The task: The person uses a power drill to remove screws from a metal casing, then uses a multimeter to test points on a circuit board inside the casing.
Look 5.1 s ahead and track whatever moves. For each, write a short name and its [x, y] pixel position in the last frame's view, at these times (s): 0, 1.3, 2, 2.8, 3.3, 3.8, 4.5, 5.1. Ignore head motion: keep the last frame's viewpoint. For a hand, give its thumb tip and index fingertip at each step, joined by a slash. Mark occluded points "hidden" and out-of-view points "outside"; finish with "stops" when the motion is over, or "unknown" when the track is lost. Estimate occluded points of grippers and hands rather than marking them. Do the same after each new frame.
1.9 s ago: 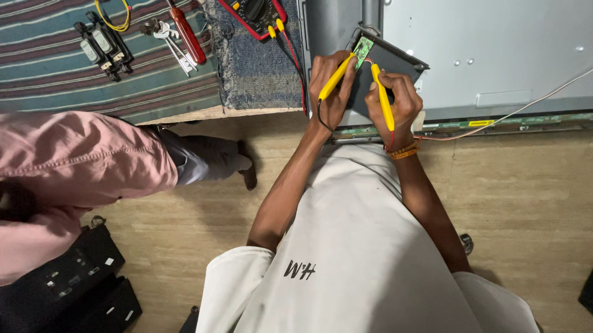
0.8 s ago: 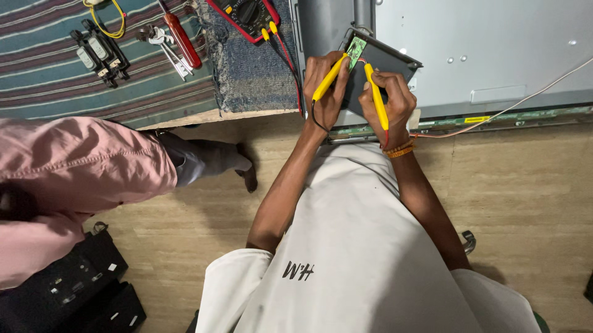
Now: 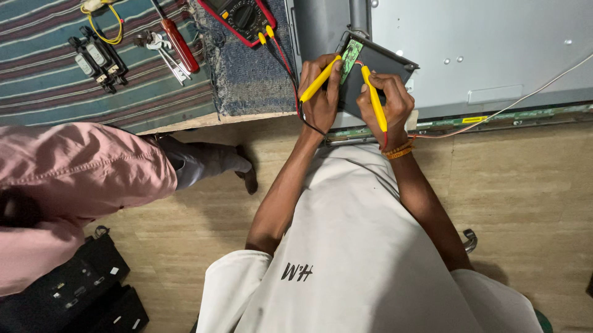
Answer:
yellow multimeter probe with black lead: [320, 80] [305, 90] [305, 89] [308, 89] [318, 86] [322, 86] stops
left hand: [338, 64]/[334, 57] [322, 73]/[318, 68] [323, 72]/[320, 67] [326, 70]/[324, 67] [340, 70]/[333, 62] [342, 72]/[339, 63] [344, 70]/[339, 60] [341, 66]/[339, 60]

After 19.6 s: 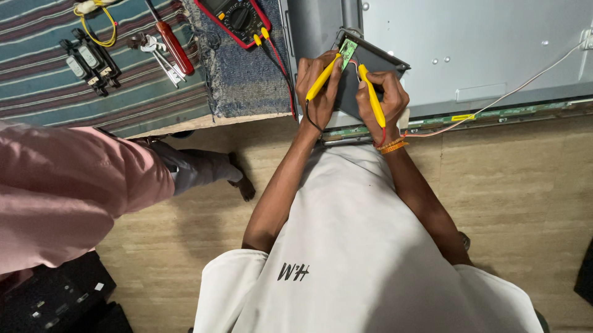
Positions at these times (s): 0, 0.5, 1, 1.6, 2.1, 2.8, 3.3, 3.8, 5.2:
left hand: [339, 62]/[336, 57] [339, 62]/[335, 57] [339, 63]/[336, 57] [340, 62]/[336, 56] [340, 63]/[336, 58] [342, 61]/[339, 56] [346, 60]/[342, 55] [345, 61]/[341, 53] [351, 61]/[350, 56]

